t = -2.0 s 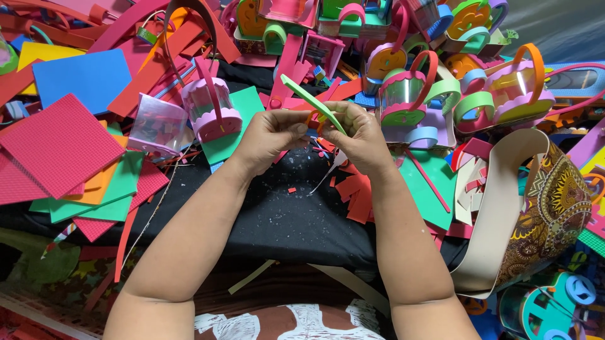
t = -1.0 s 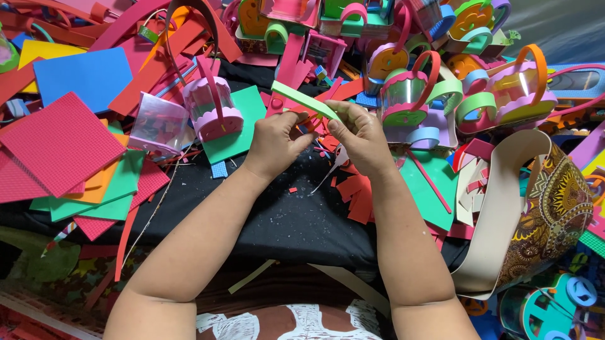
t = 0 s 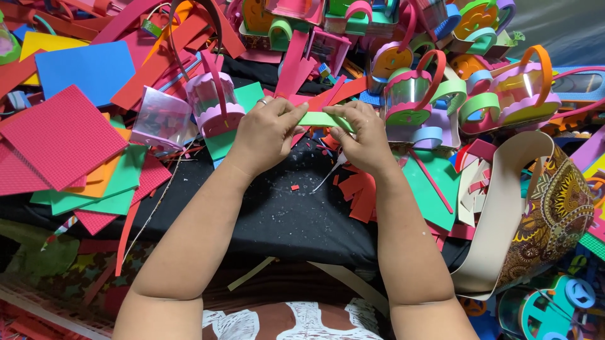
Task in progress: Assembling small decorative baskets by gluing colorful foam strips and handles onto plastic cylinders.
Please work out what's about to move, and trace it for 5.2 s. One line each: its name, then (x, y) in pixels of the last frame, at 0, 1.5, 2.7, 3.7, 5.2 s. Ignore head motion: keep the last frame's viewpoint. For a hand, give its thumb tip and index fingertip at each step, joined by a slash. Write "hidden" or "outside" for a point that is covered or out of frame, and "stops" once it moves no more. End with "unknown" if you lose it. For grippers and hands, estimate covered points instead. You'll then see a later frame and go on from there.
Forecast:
light green foam strip with small colored loops: (320, 120) (321, 93) (331, 88) (336, 86) (337, 84)
pink cylinder basket on green foam base: (216, 106) (232, 137) (293, 174) (293, 174) (259, 172)
lilac and clear plastic container: (163, 120) (163, 120) (214, 128) (210, 120) (210, 120)
left hand: (303, 127)/(308, 108) (229, 123)/(234, 129) (275, 118)/(268, 110) (298, 138)/(292, 122) (249, 200)/(254, 157)
right hand: (332, 128)/(325, 110) (335, 119)/(340, 98) (344, 114)/(352, 94) (348, 115)/(355, 94) (348, 112)/(357, 92)

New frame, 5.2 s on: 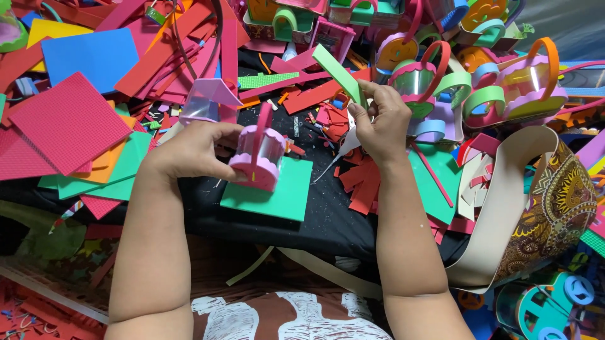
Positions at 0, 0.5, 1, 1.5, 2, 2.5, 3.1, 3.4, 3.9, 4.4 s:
light green foam strip with small colored loops: (338, 74) (335, 79) (329, 133) (314, 137) (308, 135) stops
pink cylinder basket on green foam base: (259, 160) (274, 134) (265, 146) (264, 143) (262, 144) (261, 144) (261, 146) (260, 160) stops
lilac and clear plastic container: (208, 103) (201, 84) (207, 89) stops
left hand: (249, 187)/(256, 146) (256, 171)/(257, 95) (249, 172)/(230, 104) (262, 166)/(248, 115) (268, 171)/(246, 121) (263, 173)/(242, 121) (258, 175)/(241, 118) (233, 152)/(218, 115) (304, 135)/(295, 143) (289, 125)/(286, 132)
right hand: (349, 102)/(359, 81) (346, 105)/(354, 83) (349, 130)/(341, 120) (332, 137)/(324, 126) (324, 129)/(318, 121) (320, 122)/(316, 118) (315, 137)/(308, 123) (311, 138)/(305, 121) (312, 139)/(308, 126) (315, 140)/(305, 122)

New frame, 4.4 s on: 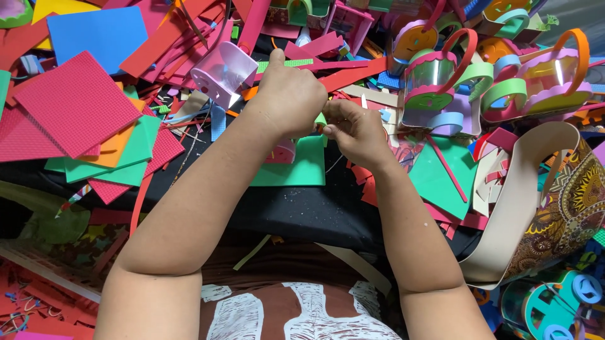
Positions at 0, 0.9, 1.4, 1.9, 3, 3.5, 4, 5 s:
left hand: (303, 112)/(300, 119) (306, 139)/(294, 121) (311, 135)/(307, 121) (305, 135)/(307, 122) (306, 134)/(306, 119) (311, 134)/(314, 116) (311, 134)/(315, 115) (310, 133)/(318, 121)
right hand: (329, 129)/(320, 110) (320, 143)/(320, 123) (325, 144)/(322, 123) (326, 148)/(324, 128) (319, 140)/(320, 123) (324, 145)/(324, 122) (324, 144)/(322, 124) (321, 146)/(318, 123)

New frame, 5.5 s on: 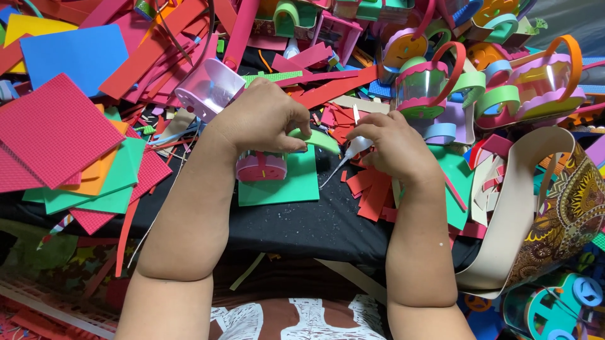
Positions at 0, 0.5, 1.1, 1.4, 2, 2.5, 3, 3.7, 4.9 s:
light green foam strip with small colored loops: (317, 140) (327, 68) (277, 51) (277, 54) (292, 64) stops
white glue bottle with thin nozzle: (359, 145) (364, 142) (436, 95) (458, 71) (431, 23) (425, 21) (420, 22) (420, 23) (415, 24)
left hand: (304, 145)/(309, 135) (317, 91)/(321, 71) (276, 51)/(271, 13) (270, 50)/(272, 31) (282, 55)/(288, 49) stops
right hand: (366, 162)/(353, 142) (378, 143)/(357, 139) (446, 99)/(453, 87) (472, 84)/(477, 49) (440, 22)/outside (445, 24)/outside (438, 19)/outside (431, 14)/outside (430, 14)/outside

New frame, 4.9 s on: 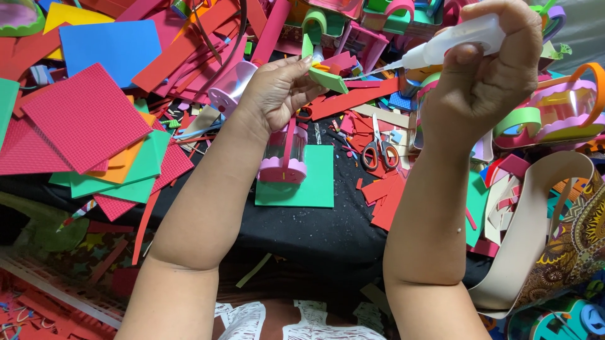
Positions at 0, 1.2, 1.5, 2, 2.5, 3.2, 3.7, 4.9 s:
light green foam strip with small colored loops: (317, 71) (316, 69) (316, 69) (323, 57) (313, 44) (311, 64) stops
white glue bottle with thin nozzle: (457, 42) (457, 43) (461, 43) (489, 38) (513, 38) (385, 69) (376, 69) (386, 66)
left hand: (310, 61)/(314, 59) (309, 60)/(313, 58) (308, 58)/(313, 57) (317, 58)/(322, 44) (307, 41)/(306, 12) (314, 55)/(298, 36) stops
right hand: (473, 34)/(467, 19) (473, 36)/(463, 21) (481, 29)/(467, 18) (515, 25)/(506, 13) (546, 17)/(531, 12) (396, 49)/(378, 48) (382, 51)/(369, 49) (396, 45)/(381, 43)

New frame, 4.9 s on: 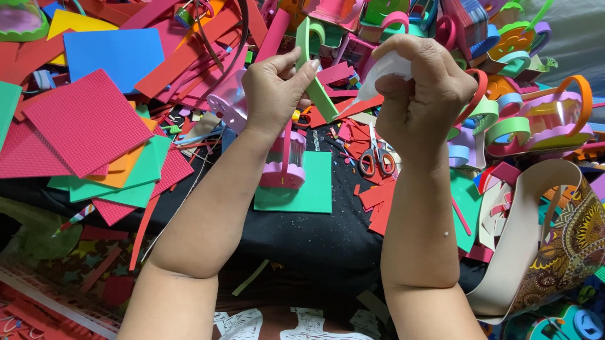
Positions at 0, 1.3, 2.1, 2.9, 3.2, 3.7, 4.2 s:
light green foam strip with small colored loops: (312, 74) (373, 123) (358, 134) (353, 137) (353, 137) (350, 138) (347, 139)
white glue bottle with thin nozzle: (384, 75) (361, 171) hidden hidden hidden hidden hidden
left hand: (314, 64)/(301, 47) (346, 140)/(367, 110) (337, 154)/(354, 130) (329, 150)/(339, 136) (329, 151)/(337, 138) (324, 151)/(332, 137) (323, 151)/(331, 139)
right hand: (394, 55)/(379, 53) (363, 158)/(370, 140) (319, 166)/(323, 146) (310, 162)/(315, 146) (312, 162)/(317, 145) stops

